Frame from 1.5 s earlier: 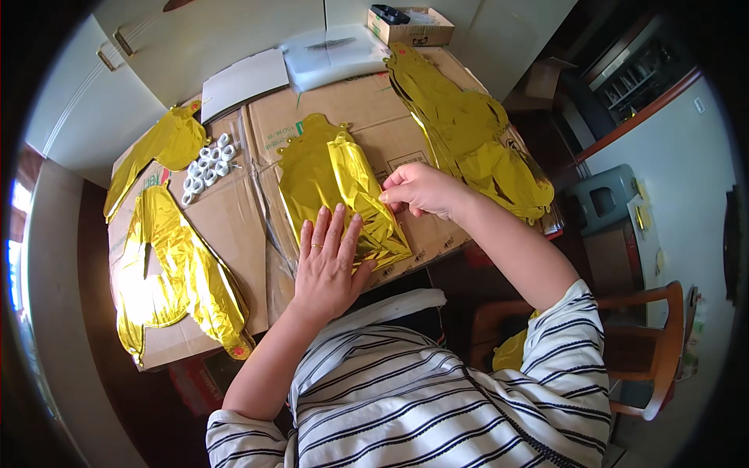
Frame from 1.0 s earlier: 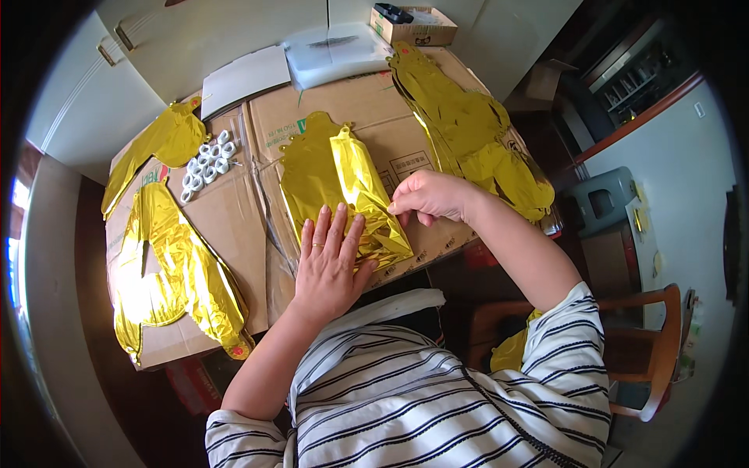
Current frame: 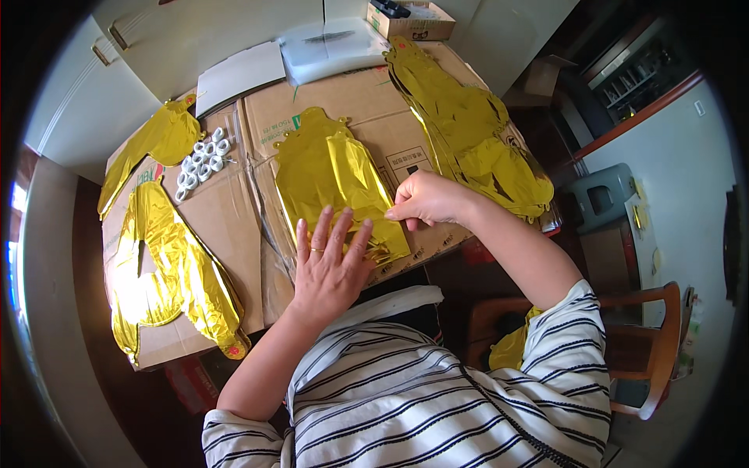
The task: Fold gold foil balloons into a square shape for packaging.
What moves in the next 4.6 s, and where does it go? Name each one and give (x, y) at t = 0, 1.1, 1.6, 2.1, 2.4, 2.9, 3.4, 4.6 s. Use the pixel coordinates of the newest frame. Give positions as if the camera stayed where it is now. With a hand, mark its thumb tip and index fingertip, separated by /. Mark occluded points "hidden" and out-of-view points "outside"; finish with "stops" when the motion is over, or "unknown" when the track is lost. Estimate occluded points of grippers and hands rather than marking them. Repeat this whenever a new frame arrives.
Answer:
left hand: (367, 261)/(368, 221) (375, 270)/(398, 245) (396, 287)/(408, 249) (400, 290)/(409, 249) (401, 290)/(411, 250) (401, 292)/(411, 252) (401, 292)/(410, 252) (391, 289)/(398, 243)
right hand: (389, 218)/(400, 218) (402, 244)/(409, 245) (386, 207)/(394, 213) (385, 200)/(394, 204) (377, 177)/(385, 183) (388, 161)/(393, 168) (426, 233)/(409, 223) (399, 215)/(403, 208)

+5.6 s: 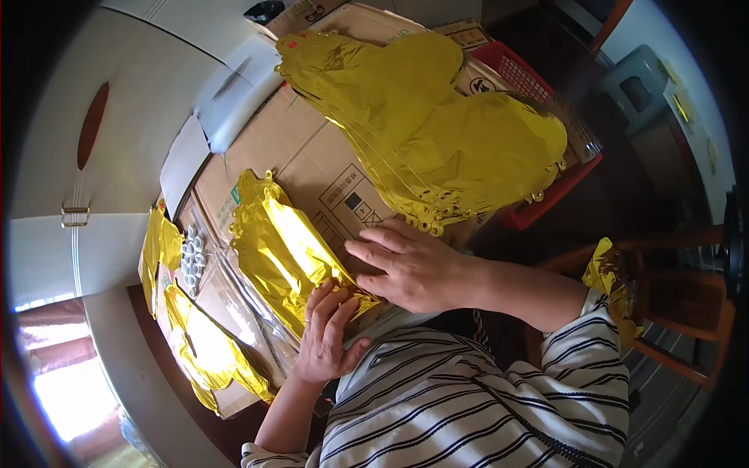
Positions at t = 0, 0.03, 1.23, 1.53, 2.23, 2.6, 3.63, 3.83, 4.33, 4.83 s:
left hand: (373, 338)/(355, 300) (373, 338)/(355, 299) (386, 338)/(373, 290) (386, 334)/(374, 290) (393, 332)/(376, 284) (395, 333)/(375, 284) (396, 338)/(376, 286) stops
right hand: (379, 291)/(366, 276) (379, 290)/(366, 275) (379, 255)/(384, 255) (371, 251)/(382, 251) (366, 234)/(372, 232) (372, 249)/(372, 243) (402, 278)/(407, 273) (468, 326)/(481, 311) (447, 290)/(460, 277) (386, 293)/(372, 278)

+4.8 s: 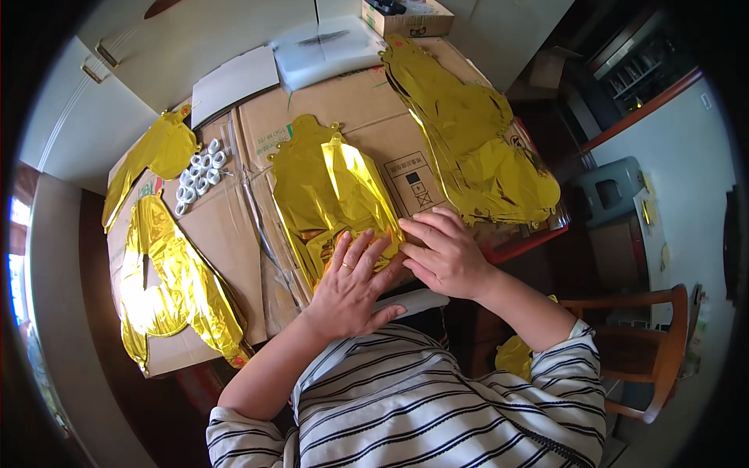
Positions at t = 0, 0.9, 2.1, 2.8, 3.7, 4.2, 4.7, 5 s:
folded gold foil balloon bundle: (331, 199) (329, 203) (327, 204) (324, 218) (323, 209) stops
left hand: (404, 309)/(402, 255) (347, 268)/(356, 255) (355, 287)/(357, 257) (358, 212)/(377, 189) (328, 302)/(330, 289) (325, 319)/(330, 292) (287, 263)/(288, 248) (306, 255)/(299, 237)
right hand: (411, 263)/(406, 245) (411, 288)/(402, 267) (389, 298)/(381, 276) (391, 301)/(377, 274) (392, 296)/(379, 274) (361, 312)/(344, 291) stops

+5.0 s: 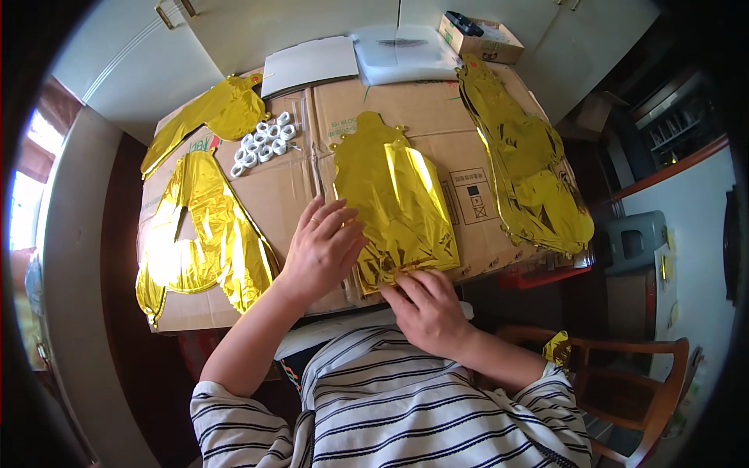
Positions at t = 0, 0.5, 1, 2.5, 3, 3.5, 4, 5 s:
folded gold foil balloon bundle: (390, 202) (386, 206) (391, 209) (399, 230) (402, 234) (399, 236) (398, 243) (404, 246)
left hand: (361, 241)/(359, 222) (358, 243)/(355, 228) (358, 233)/(354, 219) (368, 249)/(365, 235) (386, 259)/(384, 241) (361, 351)/(354, 351) (388, 314)/(398, 305) (381, 271)/(379, 259)
right hand: (399, 306)/(387, 285) (441, 226)/(432, 211) (442, 222)/(434, 205) (438, 241)/(430, 223) (427, 249)/(422, 229) (429, 249)/(423, 231) (430, 253)/(423, 237) (441, 252)/(434, 234)

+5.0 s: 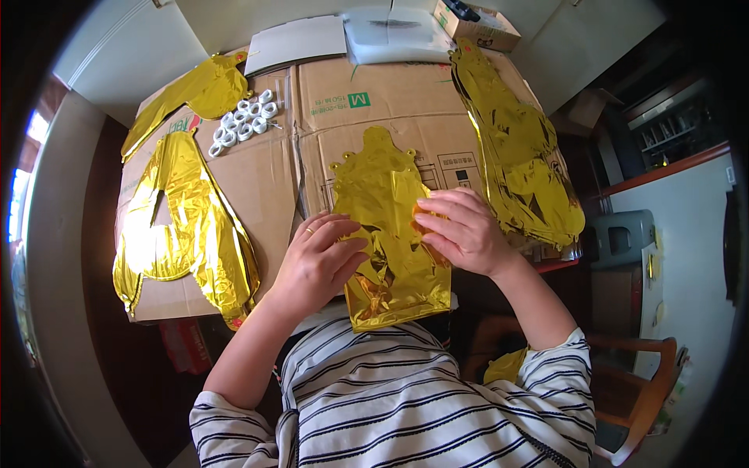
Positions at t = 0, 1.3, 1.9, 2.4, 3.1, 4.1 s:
folded gold foil balloon bundle: (389, 230) (385, 232) (386, 232) (385, 233) (396, 255) (406, 143)
left hand: (362, 256)/(361, 243) (367, 297)/(361, 276) (369, 294)/(360, 276) (371, 310)/(366, 291) (379, 312)/(389, 300) (378, 214)/(388, 198)
right hand: (427, 238)/(420, 219) (436, 274)/(430, 254) (435, 274)/(430, 254) (436, 272)/(430, 253) (470, 300)/(447, 289) (475, 187)/(472, 172)

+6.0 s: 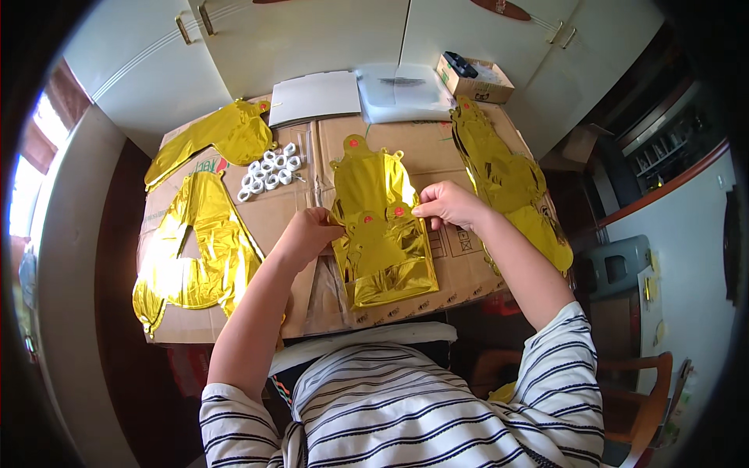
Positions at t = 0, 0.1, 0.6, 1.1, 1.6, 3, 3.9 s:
folded gold foil balloon bundle: (380, 225) (380, 223) (380, 228) (383, 227) (383, 227) (383, 258) (381, 257)
left hand: (342, 228)/(342, 224) (341, 230)/(337, 230) (344, 228)/(339, 229) (346, 229)/(333, 221) (353, 233)/(337, 215) (354, 232)/(362, 224) (354, 233)/(358, 217)
right hand: (412, 211)/(420, 213) (415, 205)/(420, 211) (409, 217)/(411, 218) (411, 218)/(422, 213) (416, 221)/(429, 218) (429, 223)/(422, 209) (422, 221)/(424, 214)

